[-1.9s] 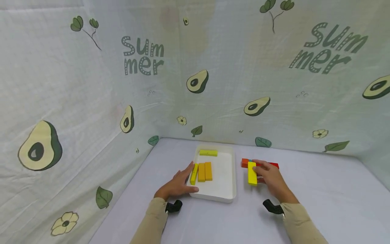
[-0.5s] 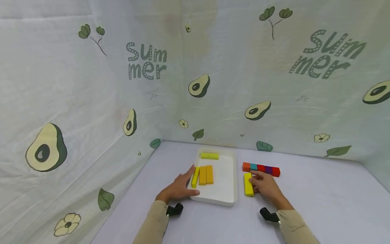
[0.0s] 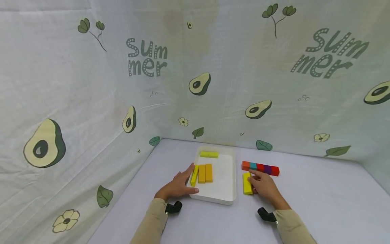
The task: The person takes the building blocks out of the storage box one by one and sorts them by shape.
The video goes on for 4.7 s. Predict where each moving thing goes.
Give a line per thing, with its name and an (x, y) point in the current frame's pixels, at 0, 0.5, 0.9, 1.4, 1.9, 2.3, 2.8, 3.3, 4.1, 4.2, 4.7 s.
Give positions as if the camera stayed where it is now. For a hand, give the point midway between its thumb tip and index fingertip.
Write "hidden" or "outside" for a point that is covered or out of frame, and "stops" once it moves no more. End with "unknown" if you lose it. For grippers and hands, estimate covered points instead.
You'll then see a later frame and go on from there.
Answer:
right hand: (251, 177) (252, 179) (252, 179) (252, 180) (253, 180) (255, 178) (253, 171) (237, 163) (221, 162) (219, 163) (213, 167)

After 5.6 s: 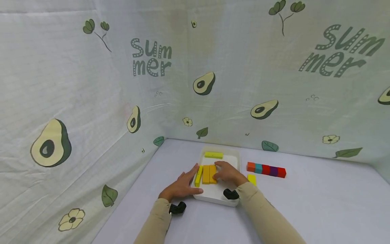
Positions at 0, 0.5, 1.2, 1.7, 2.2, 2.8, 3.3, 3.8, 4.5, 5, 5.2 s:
orange-yellow rectangular block: (213, 174) (214, 175) (214, 173) (219, 166) (231, 166) (250, 171) (261, 173) (265, 175) (263, 186) stops
right hand: (215, 172) (216, 174) (216, 172) (222, 163) (236, 162) (255, 166) (267, 167) (271, 171) (267, 182) stops

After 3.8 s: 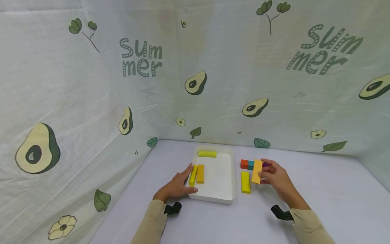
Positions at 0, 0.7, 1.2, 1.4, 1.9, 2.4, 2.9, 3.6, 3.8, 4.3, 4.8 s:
orange-yellow rectangular block: (257, 171) (255, 183) (253, 184) (253, 184) (254, 184) (253, 184) (253, 186) (254, 183) stops
right hand: (263, 167) (260, 178) (258, 180) (258, 180) (258, 180) (258, 181) (259, 182) (260, 181) (260, 180) (261, 181) (261, 177)

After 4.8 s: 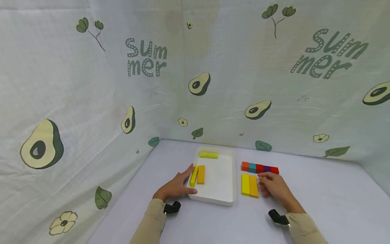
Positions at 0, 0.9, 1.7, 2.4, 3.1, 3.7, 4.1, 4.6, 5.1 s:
orange-yellow rectangular block: (201, 175) (201, 175) (201, 175) (201, 175) (201, 175) (201, 175) (202, 175) (204, 175) (213, 166)
right hand: (262, 180) (235, 167) (221, 166) (210, 169) (207, 171) (205, 173) (204, 174) (206, 172) (215, 163)

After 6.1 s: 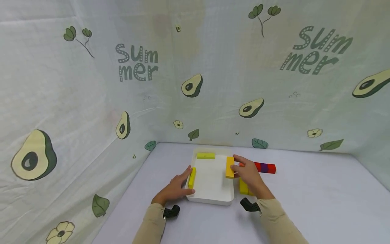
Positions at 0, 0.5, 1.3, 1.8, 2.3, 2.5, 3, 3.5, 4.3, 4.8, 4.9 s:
orange-yellow rectangular block: (230, 167) (239, 170) (256, 172) (262, 174) (265, 178) (265, 179) (264, 183) (262, 184) stops
right hand: (234, 162) (243, 164) (261, 167) (266, 168) (269, 174) (269, 175) (268, 178) (266, 179) stops

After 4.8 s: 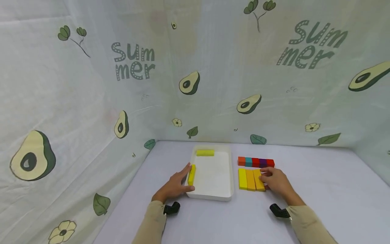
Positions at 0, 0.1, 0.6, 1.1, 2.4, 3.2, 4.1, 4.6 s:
right hand: (264, 177) (265, 177) (264, 178) (258, 169) (220, 163) (200, 174) (194, 173) (193, 174)

